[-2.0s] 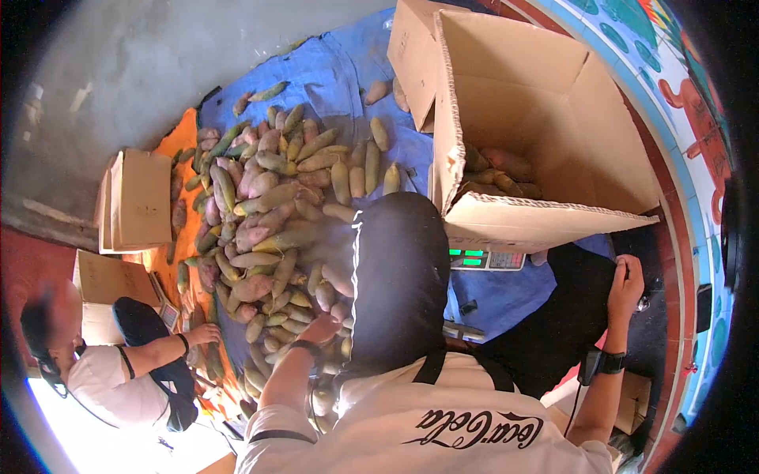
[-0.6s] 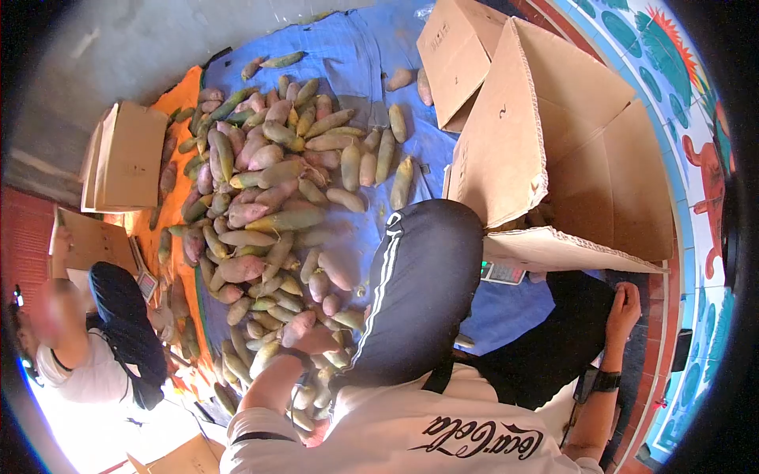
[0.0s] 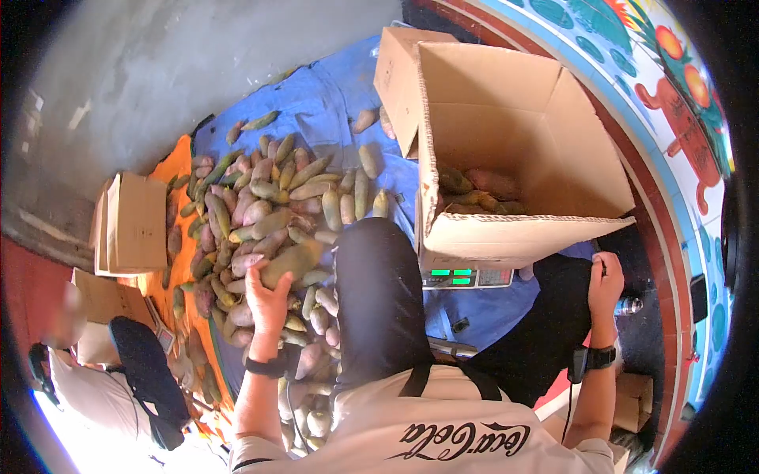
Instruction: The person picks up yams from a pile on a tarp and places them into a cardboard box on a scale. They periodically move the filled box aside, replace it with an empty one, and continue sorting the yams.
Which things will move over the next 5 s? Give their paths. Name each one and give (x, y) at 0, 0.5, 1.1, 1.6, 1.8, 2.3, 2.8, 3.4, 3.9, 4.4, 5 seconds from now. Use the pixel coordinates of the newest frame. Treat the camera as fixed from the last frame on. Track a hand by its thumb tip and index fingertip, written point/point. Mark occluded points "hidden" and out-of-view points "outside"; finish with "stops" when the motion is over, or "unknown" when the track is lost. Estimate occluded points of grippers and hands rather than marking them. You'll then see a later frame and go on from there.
thick green yam with orange tip: (292, 263) (398, 150) (455, 194) (455, 194) (455, 194) hidden hidden hidden hidden hidden hidden
pinkish-brown tapered yam: (327, 301) (327, 301) (327, 301) (327, 301) (327, 301) (327, 301) (327, 301) (332, 303) (344, 313) (351, 326) (343, 326)
left hand: (289, 277)/(268, 266) (398, 192)/(359, 132) (373, 212)/(332, 166) (235, 251)/(190, 238) (280, 275)/(251, 253) (327, 319)/(311, 303) (331, 317)/(324, 303) (335, 308)/(326, 289) (334, 312)/(331, 306) (350, 329)/(340, 314) (354, 335)/(336, 327)

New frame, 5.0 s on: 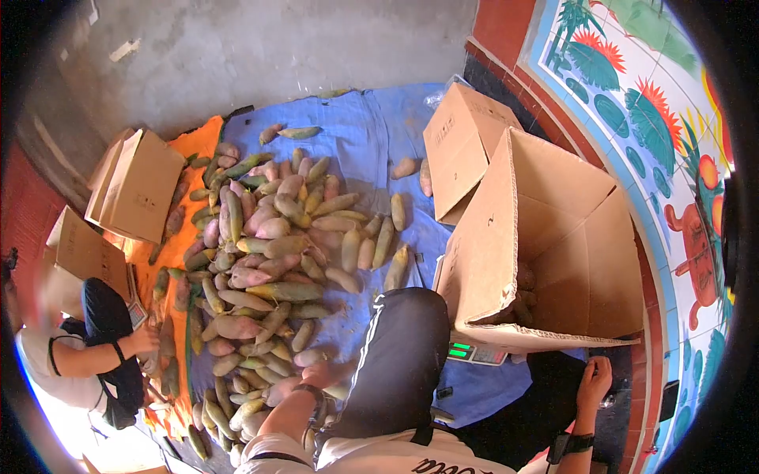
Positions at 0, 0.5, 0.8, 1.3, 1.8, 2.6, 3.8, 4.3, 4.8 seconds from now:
pinkish-brown tapered yam: (337, 372) (307, 369) (299, 372) (303, 371) (349, 272) (460, 263) hidden hidden (518, 334)
left hand: (342, 381)/(324, 367) (313, 374)/(293, 365) (301, 373)/(284, 363) (311, 372)/(293, 363) (349, 307)/(328, 283) (500, 311)/(511, 279) (255, 328)/(214, 300) (402, 294)/(373, 248) (445, 306)/(449, 261)

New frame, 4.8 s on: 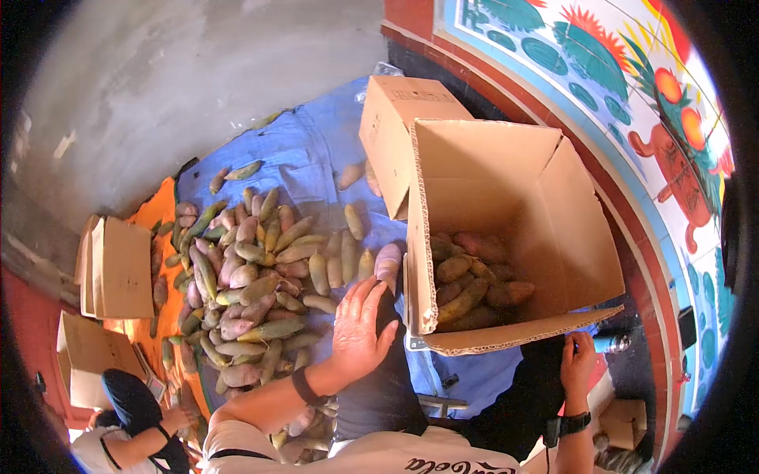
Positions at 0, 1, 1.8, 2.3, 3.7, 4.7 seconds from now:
large cardboard box marked 2: (504, 237) (504, 237) (504, 237) (501, 239) (567, 278) (592, 406)
left hand: (392, 324)/(380, 284) (397, 322)/(386, 291) (395, 323)/(385, 297) (410, 300)/(400, 281) (517, 276)/(496, 266) (623, 344)/(612, 346)
right hand: (571, 340)/(571, 340) (584, 356)/(586, 354) (582, 353)/(582, 353) (620, 262)/(609, 263) (630, 360)/(626, 360) (615, 449)/(616, 453)

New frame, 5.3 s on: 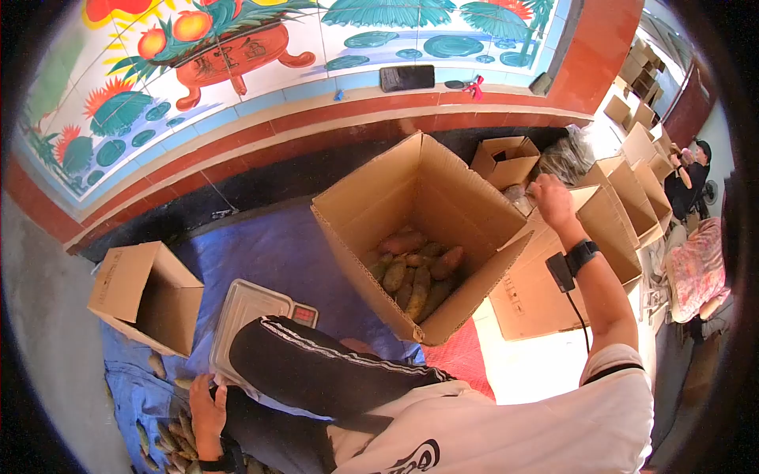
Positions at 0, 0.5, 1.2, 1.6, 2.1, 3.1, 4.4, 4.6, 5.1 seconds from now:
large cardboard box marked 2: (421, 237) (421, 237) (421, 237) (421, 237) (421, 237) (421, 237) (413, 246) (423, 252) (446, 286)
large brown cardboard box: (557, 270) (558, 275) (588, 191) (272, 68) (107, 301) (159, 326) (169, 325) stops
left hand: (222, 387)/(210, 379) (223, 391)/(213, 383) (222, 400)/(211, 393) (218, 408)/(208, 404) (214, 431)/(204, 429) (217, 432)/(195, 422) (219, 423)/(199, 418) stops
right hand: (530, 188)/(536, 188) (556, 248)/(561, 241) (600, 125)/(613, 119) (630, 29)/(624, 10) (128, 236)/(129, 209) (167, 392)/(165, 385) (386, 184)/(387, 173) (398, 189)/(401, 178) (456, 199)/(462, 187)

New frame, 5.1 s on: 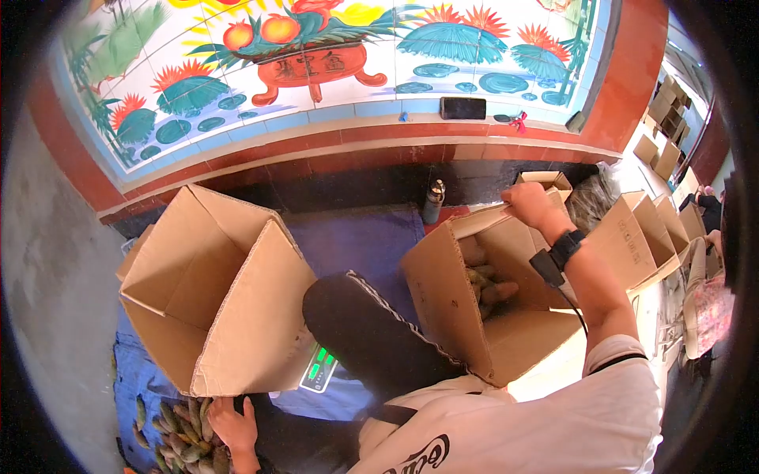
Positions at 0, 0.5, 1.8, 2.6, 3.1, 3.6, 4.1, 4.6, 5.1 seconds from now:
large cardboard box marked 2: (489, 290) (508, 290) (558, 276) (518, 307) (518, 307) (518, 307) hidden hidden hidden
left hand: (246, 404)/(230, 395) (244, 399)/(230, 391) (243, 401)/(229, 392) (238, 401)/(227, 397) (228, 396)/(221, 389) (225, 393)/(214, 379) (224, 405)/(215, 401) (232, 410)/(221, 405) (247, 409)/(234, 403)
right hand: (504, 213)/(509, 203) (552, 215)/(558, 208) (595, 204)/(596, 205) (374, 222)/(377, 219) (347, 248)/(348, 247) (377, 233)/(375, 231) (360, 241)/(358, 238) (333, 255)/(331, 253) (325, 268)/(321, 265)

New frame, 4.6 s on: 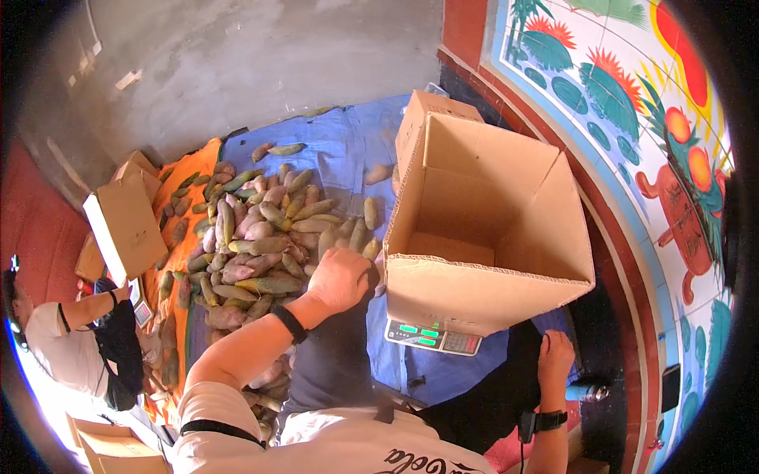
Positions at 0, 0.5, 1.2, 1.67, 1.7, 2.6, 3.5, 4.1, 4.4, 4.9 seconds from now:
plump purple yam: hidden hidden hidden (262, 370) (262, 370) (262, 370) (269, 356) (368, 348) (412, 370) (537, 270)
left hand: (363, 278)/(364, 265) (370, 295)/(372, 280) (377, 299)/(378, 281) (258, 318)/(252, 311) (254, 325)/(248, 318) (250, 404)/(240, 393) (277, 371)/(256, 361) (359, 375)/(357, 318) (402, 395)/(414, 340) (400, 320)/(382, 257)
right hand: (549, 338)/(549, 334) (536, 333)/(537, 328) (534, 332)/(535, 328) (536, 332)/(538, 329) (536, 332)/(538, 329) (538, 330)/(539, 327) (538, 333)/(539, 329) (473, 368)/(487, 341) (438, 384)/(435, 359) (546, 307)/(575, 256)

